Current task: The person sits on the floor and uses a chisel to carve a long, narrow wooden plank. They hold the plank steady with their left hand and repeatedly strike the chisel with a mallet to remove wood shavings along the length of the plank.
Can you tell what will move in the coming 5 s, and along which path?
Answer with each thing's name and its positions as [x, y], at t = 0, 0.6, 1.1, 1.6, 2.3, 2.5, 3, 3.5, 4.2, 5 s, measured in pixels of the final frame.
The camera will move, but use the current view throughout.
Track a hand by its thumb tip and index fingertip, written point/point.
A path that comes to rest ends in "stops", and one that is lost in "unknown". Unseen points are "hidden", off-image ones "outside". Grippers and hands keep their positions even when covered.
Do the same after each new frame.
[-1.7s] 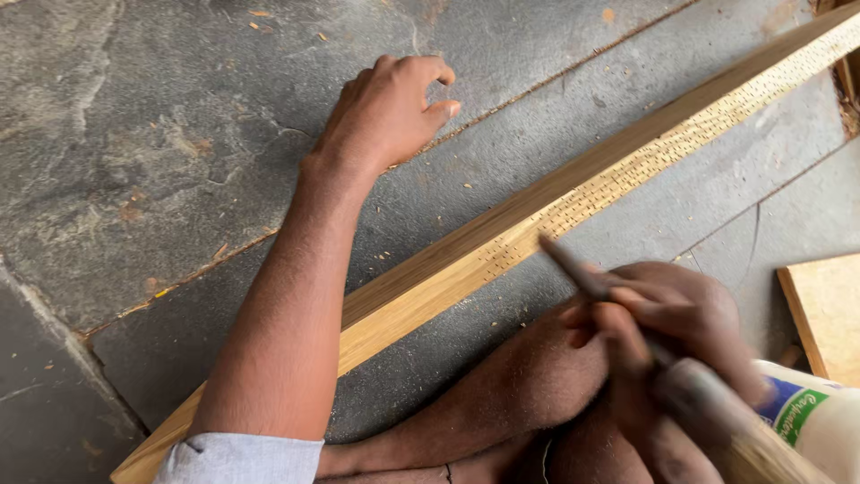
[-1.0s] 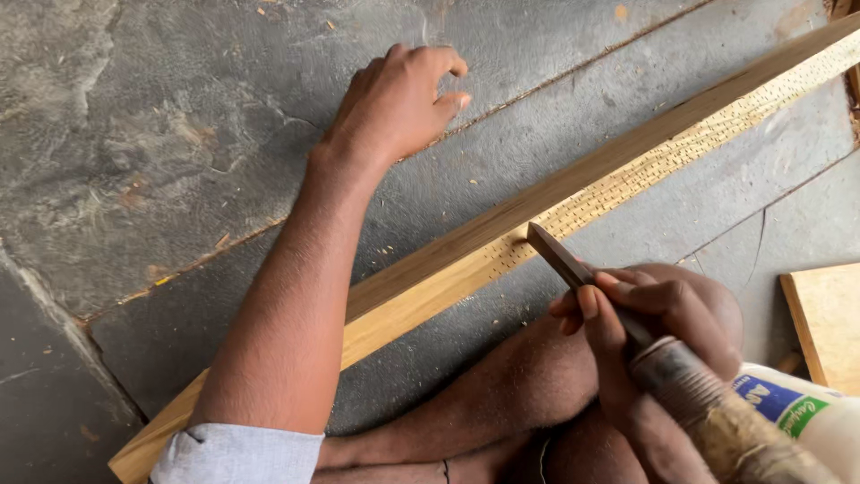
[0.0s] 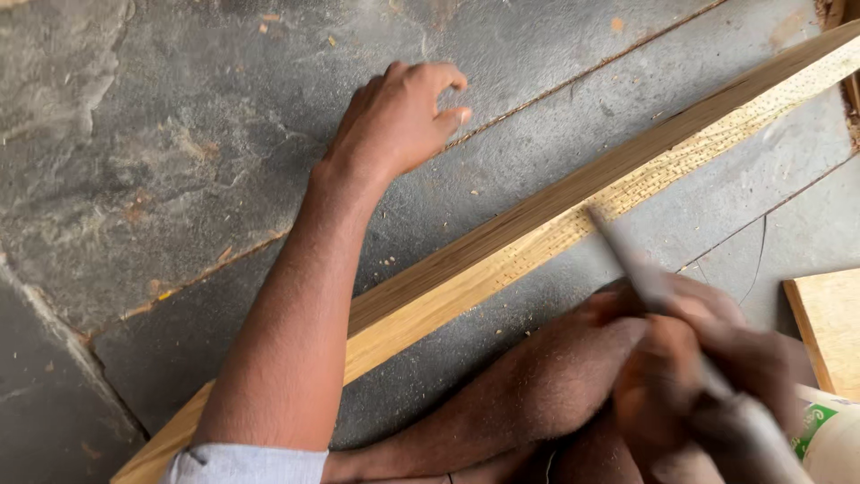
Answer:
wooden-handled chisel: [712, 390] [658, 366] [679, 361] [765, 381] [684, 368] [708, 400] [677, 371] [698, 361] [673, 345] [686, 376]
left hand: [462, 118]/[456, 84] [467, 111]/[462, 80] [473, 113]/[467, 81] [469, 113]/[461, 78] [462, 114]/[457, 81] [462, 114]/[457, 82] [464, 117]/[458, 85] [467, 116]/[457, 84] [457, 118]/[455, 83] [489, 127]/[487, 87]
right hand: [631, 328]/[642, 307] [590, 310]/[597, 305] [614, 297]/[622, 293] [664, 313]/[662, 308] [631, 312]/[629, 305] [600, 331]/[604, 322] [609, 300]/[624, 294] [636, 307]/[641, 304] [608, 299]/[614, 274] [674, 332]/[690, 321]

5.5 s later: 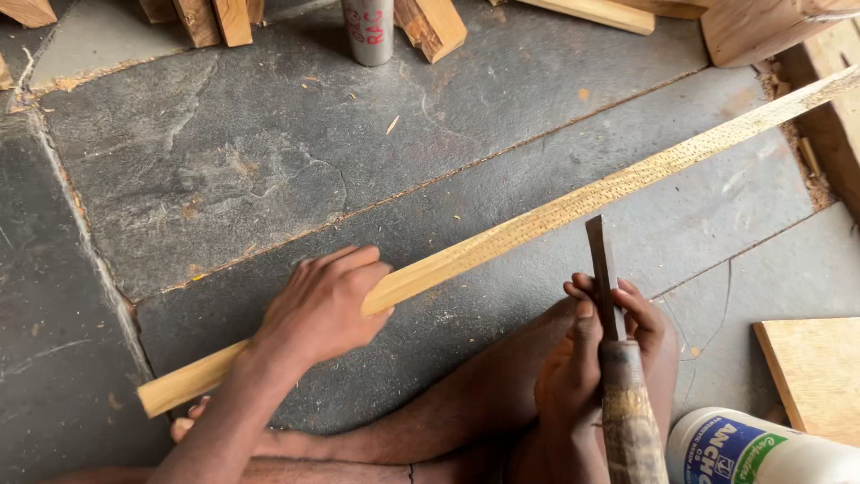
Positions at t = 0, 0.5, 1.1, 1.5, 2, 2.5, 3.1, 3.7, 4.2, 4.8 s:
wooden-handled chisel: [618, 347] [621, 364] [542, 329] [575, 307] [543, 316] [534, 312] [570, 299] [563, 340] [564, 354] [604, 310]
long narrow wooden plank: [531, 226] [508, 222] stops
left hand: [386, 308]/[379, 297] [453, 286]/[436, 246] [490, 142]/[471, 137] [487, 156]/[475, 138] [486, 153]/[473, 137] [485, 151]/[473, 135] [481, 145]/[474, 128] stops
right hand: [597, 310]/[623, 299] [588, 318]/[618, 314] [539, 287]/[549, 292] [518, 286]/[527, 288] [521, 282]/[531, 282] [514, 283]/[523, 283] [549, 276]/[558, 276] [547, 319]/[546, 297] [545, 322]/[559, 325] [538, 300]/[552, 298]

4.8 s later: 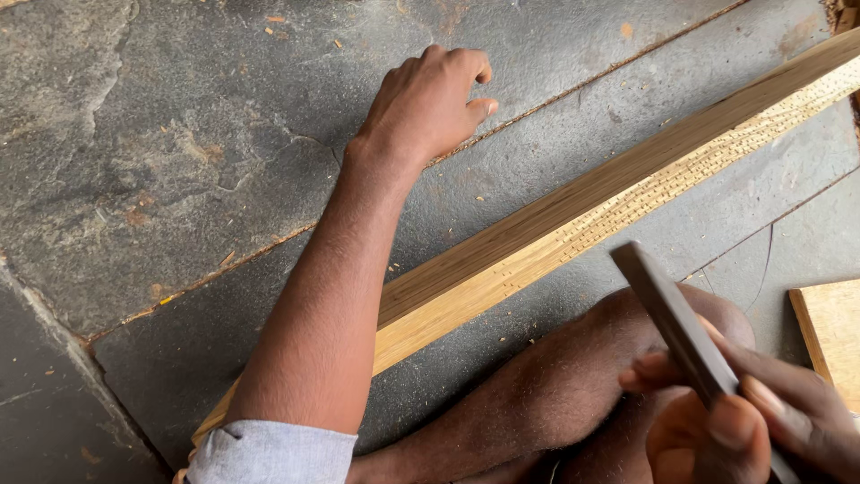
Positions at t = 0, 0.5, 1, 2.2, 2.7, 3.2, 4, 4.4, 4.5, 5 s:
wooden-handled chisel: [712, 370] [635, 397] [647, 389] [638, 383] [664, 388] [710, 376] [750, 375] [746, 367] [693, 396] [655, 386]
right hand: [613, 350]/[626, 339] [592, 344]/[606, 337] [585, 334]/[601, 334] [589, 340]/[603, 332] [628, 347]/[634, 337] [684, 352]/[688, 330] [646, 361]/[670, 340] [645, 333]/[656, 332] [609, 316]/[623, 331] [602, 314]/[615, 333]

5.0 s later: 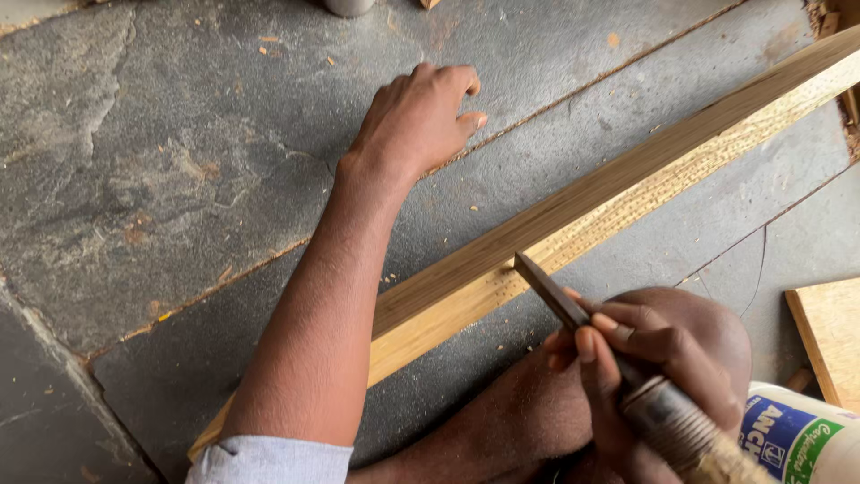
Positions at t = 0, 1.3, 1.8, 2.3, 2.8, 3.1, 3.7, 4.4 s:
wooden-handled chisel: [638, 384] [677, 386] [716, 378] [659, 394] [664, 381] [650, 374] [668, 363] [685, 369]
right hand: [587, 317]/[600, 335] [633, 336]/[645, 321] [659, 337]/[671, 341] [627, 341]/[629, 341] [620, 335]/[628, 342] [615, 321]/[629, 334] [596, 292]/[619, 324] [649, 328]/[663, 329]

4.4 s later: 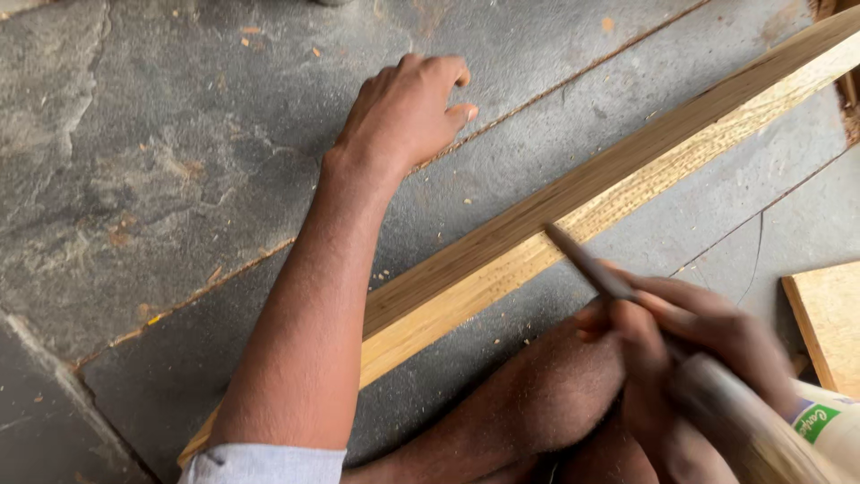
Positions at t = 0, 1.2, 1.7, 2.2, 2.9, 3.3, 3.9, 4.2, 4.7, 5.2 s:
wooden-handled chisel: [685, 363] [709, 386] [743, 369] [674, 371] [727, 370] [666, 384] [658, 394] [657, 466] outside outside
long narrow wooden plank: [548, 231] [548, 231] [548, 231] [548, 231] [548, 231] [548, 231] [573, 249] [594, 245] [598, 239] [588, 238]
left hand: [469, 115]/[458, 84] [468, 113]/[457, 77] [463, 112]/[454, 81] [462, 112]/[451, 81] [463, 112]/[452, 81] [493, 101]/[482, 62] [330, 388]/[311, 335] [391, 377]/[373, 340] [397, 371]/[383, 301] [392, 373]/[381, 312]
right hand: [648, 322]/[662, 322] [648, 343]/[668, 337] [676, 331]/[694, 326] [608, 315]/[630, 305] [606, 305]/[623, 295] [636, 312]/[640, 298] [632, 349]/[639, 340] [613, 423]/[621, 425] [607, 425]/[638, 456] [549, 432]/[545, 444]

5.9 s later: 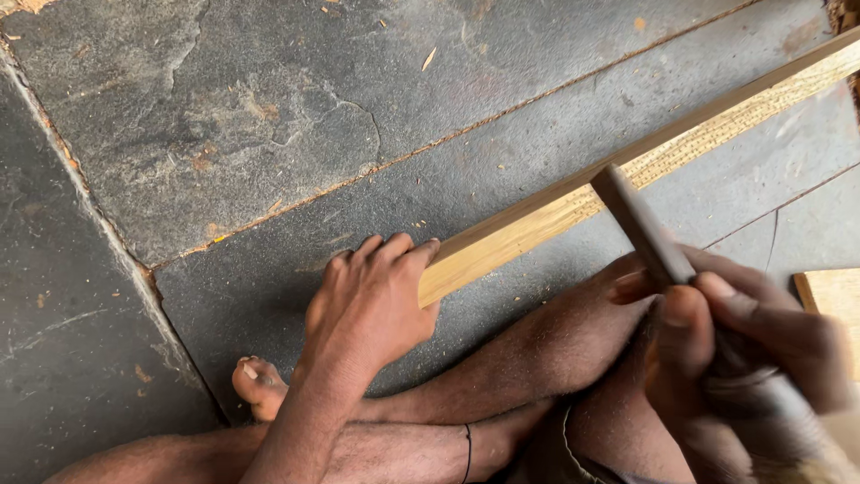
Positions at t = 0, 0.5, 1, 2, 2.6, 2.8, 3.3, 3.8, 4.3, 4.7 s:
wooden-handled chisel: [732, 356] [660, 335] [664, 335] [700, 360] [676, 330] hidden hidden hidden hidden hidden
long narrow wooden plank: [611, 181] [602, 186] [600, 179] [619, 169] [596, 182] [584, 184] [571, 189] stops
left hand: [426, 310]/[424, 250] [426, 308]/[426, 244] [422, 293]/[422, 242] [448, 287]/[431, 221] [458, 289]/[448, 213] [456, 288]/[447, 229] [457, 282]/[454, 218] stops
right hand: [600, 302]/[608, 302] [589, 252]/[604, 252] [619, 280]/[632, 269] [640, 279]/[659, 270] [602, 266]/[612, 263] unknown

